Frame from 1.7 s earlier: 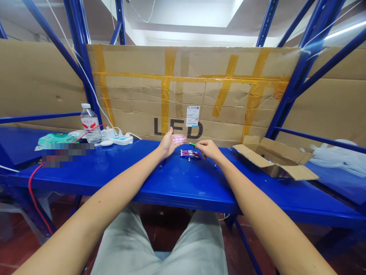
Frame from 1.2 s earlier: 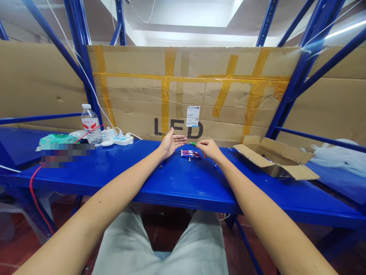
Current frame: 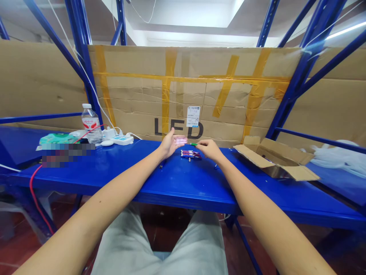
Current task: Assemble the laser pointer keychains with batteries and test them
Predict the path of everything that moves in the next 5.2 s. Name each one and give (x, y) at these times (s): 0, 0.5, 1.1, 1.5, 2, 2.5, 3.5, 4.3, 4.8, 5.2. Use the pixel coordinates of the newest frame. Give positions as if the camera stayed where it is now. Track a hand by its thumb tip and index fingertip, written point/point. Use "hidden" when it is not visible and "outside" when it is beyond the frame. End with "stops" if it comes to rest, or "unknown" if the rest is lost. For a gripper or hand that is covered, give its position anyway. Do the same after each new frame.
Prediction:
left hand: (172, 127)/(187, 136) (172, 127)/(187, 135) (172, 127)/(186, 135) (172, 127)/(186, 136) (173, 127)/(186, 136) (172, 126)/(185, 137) (187, 148)/(189, 148) (185, 147)/(188, 146) (183, 148)/(184, 147) (183, 149)/(185, 149)

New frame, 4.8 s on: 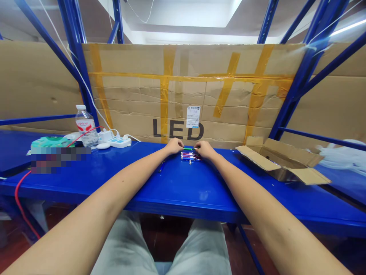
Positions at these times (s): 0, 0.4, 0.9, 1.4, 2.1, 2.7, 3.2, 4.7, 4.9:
blue laser pointer body: hidden hidden hidden hidden (203, 148) (199, 152) (197, 157) stops
silver button battery: (160, 170) (160, 170) (160, 170) (160, 170) (187, 168) stops
left hand: (183, 150)/(184, 149) (183, 151)/(185, 151) (179, 148)/(180, 149) (166, 164)/(167, 162) (189, 166)/(188, 166) (190, 163)/(191, 164) (185, 165)/(187, 165) (189, 160)/(192, 161) (188, 163)/(190, 163)
right hand: (197, 150)/(193, 150) (197, 153)/(192, 153) (198, 150)/(193, 147) (175, 161)/(172, 163) (205, 158)/(198, 148) (198, 158)/(197, 154) (194, 163)/(195, 163) stops

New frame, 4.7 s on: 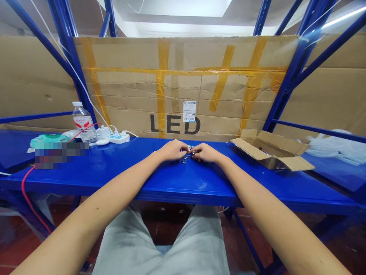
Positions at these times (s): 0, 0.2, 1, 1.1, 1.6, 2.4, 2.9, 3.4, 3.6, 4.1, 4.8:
left hand: (186, 152)/(189, 154) (185, 156)/(187, 156) (191, 155)/(202, 150) (191, 155)/(203, 150) (188, 149)/(192, 149) (185, 154)/(185, 154) (191, 150)/(193, 151) (186, 157)/(188, 159) (185, 156)/(186, 158) (190, 150)/(193, 150) (187, 149)/(188, 150)

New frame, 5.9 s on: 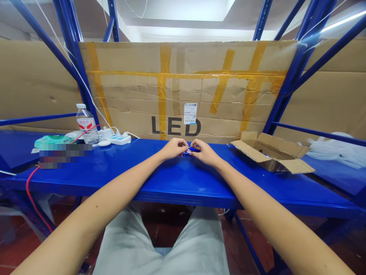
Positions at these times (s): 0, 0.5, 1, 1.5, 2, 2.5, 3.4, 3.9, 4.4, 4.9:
left hand: (188, 149)/(187, 151) (188, 149)/(187, 151) (189, 149)/(189, 151) (189, 150)/(189, 151) (191, 151)/(191, 153) (189, 151)/(190, 152) (192, 151)/(193, 153) (195, 153)/(197, 154) (192, 150)/(195, 151) (192, 148)/(194, 150)
right hand: (190, 152)/(190, 149) (191, 152)/(191, 149) (190, 151)/(190, 150) (189, 151)/(192, 152) (190, 148)/(195, 155) (189, 153)/(194, 149) (191, 149)/(197, 153) (196, 152)/(199, 151) (194, 155)/(196, 148) (193, 148)/(196, 148)

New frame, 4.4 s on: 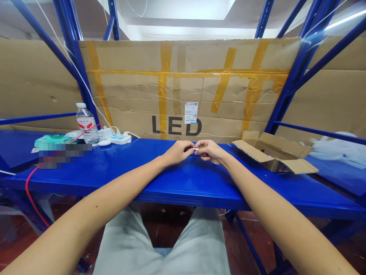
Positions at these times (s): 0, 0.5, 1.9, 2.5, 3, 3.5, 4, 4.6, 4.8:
left hand: (193, 150)/(196, 150) (193, 148)/(195, 149) (194, 149)/(195, 150) (192, 147)/(192, 149) (192, 147)/(192, 148) (192, 146)/(193, 149) (193, 147)/(194, 150) (197, 156)/(198, 140) (196, 157)/(198, 142)
right hand: (195, 154)/(197, 148) (194, 147)/(197, 148) (199, 153)/(200, 145) (195, 144)/(196, 147) (193, 148)/(197, 147) (194, 146)/(198, 148) (194, 147)/(198, 149) (192, 139)/(193, 144) (189, 141)/(190, 144)

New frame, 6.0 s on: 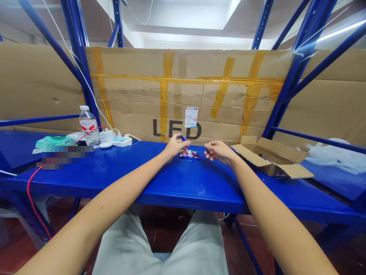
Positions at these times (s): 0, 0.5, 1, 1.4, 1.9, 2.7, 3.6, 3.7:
blue laser pointer body: (184, 140) (188, 150) (189, 150) stops
end cap with key ring: (207, 151) (195, 153) (194, 151) (194, 153) (195, 152) (197, 150) hidden hidden
left hand: (190, 144)/(184, 135) (193, 149)/(191, 151) (192, 151)/(192, 153) (192, 155)/(192, 149) (189, 157)/(193, 146) (189, 151)/(188, 149) (169, 126)/(185, 134) (170, 126)/(185, 135)
right hand: (202, 147)/(206, 149) (193, 151)/(197, 153) (192, 149)/(196, 151) (195, 153)/(197, 153) (194, 155)/(193, 156) (197, 148)/(198, 153) (190, 152)/(195, 155) (191, 152)/(196, 155)

